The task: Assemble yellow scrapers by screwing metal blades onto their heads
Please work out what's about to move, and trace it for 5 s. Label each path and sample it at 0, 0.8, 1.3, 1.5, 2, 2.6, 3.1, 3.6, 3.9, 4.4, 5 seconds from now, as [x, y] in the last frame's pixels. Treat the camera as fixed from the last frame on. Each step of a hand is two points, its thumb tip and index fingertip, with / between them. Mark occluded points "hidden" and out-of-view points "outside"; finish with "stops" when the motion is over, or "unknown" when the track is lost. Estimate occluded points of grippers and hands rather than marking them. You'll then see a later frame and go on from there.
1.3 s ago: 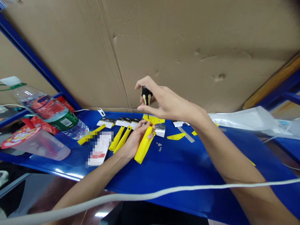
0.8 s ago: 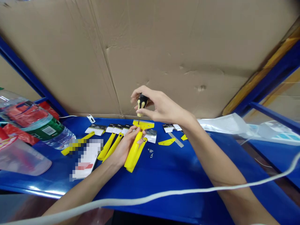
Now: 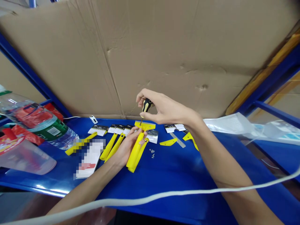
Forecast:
yellow scraper with metal blade: [139, 141] [141, 143] [141, 143] [142, 145] [142, 147] [140, 143] [137, 139] [137, 131] [146, 83] [159, 84] [165, 91]
black and yellow screwdriver: [146, 108] [150, 108] [149, 111] [150, 112] [152, 112] [176, 89] [190, 118] [190, 107] [189, 100] [187, 105] [195, 97]
black and white packaging card: [180, 127] [180, 127] [180, 127] [180, 127] [180, 127] [180, 127] [184, 125] [177, 112] [170, 96] [165, 110] [170, 96]
left hand: [143, 128]/[138, 129] [146, 131]/[141, 131] [145, 132]/[141, 132] [146, 133]/[143, 132] [147, 135]/[143, 134] [145, 131]/[142, 130] [139, 129]/[140, 126] [140, 120]/[138, 115] [149, 70]/[139, 64] [164, 74]/[149, 76] [166, 81]/[156, 83]
right hand: [143, 113]/[139, 107] [149, 115]/[147, 111] [146, 118]/[147, 115] [143, 120]/[149, 114] [146, 122]/[152, 114] [162, 89]/[173, 86] [185, 126]/[191, 122] [183, 114]/[184, 112] [184, 103]/[181, 102] [179, 108]/[180, 110] [181, 98]/[185, 100]

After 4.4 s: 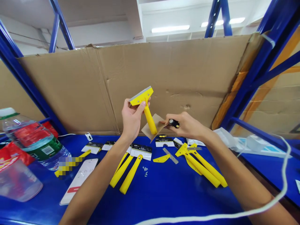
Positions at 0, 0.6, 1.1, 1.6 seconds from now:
yellow scraper with metal blade: [146, 108] [153, 112] [157, 124] [154, 120]
black and yellow screwdriver: [172, 123] [177, 117] [183, 116] [186, 114]
black and white packaging card: [154, 128] [156, 116] [159, 113] [160, 102]
left hand: [149, 102]/[138, 102] [152, 105]/[146, 106] [156, 113]/[156, 110] [159, 110]/[154, 106]
right hand: [166, 126]/[166, 128] [166, 118]/[169, 119] [164, 113]/[173, 114] [167, 111]/[172, 97]

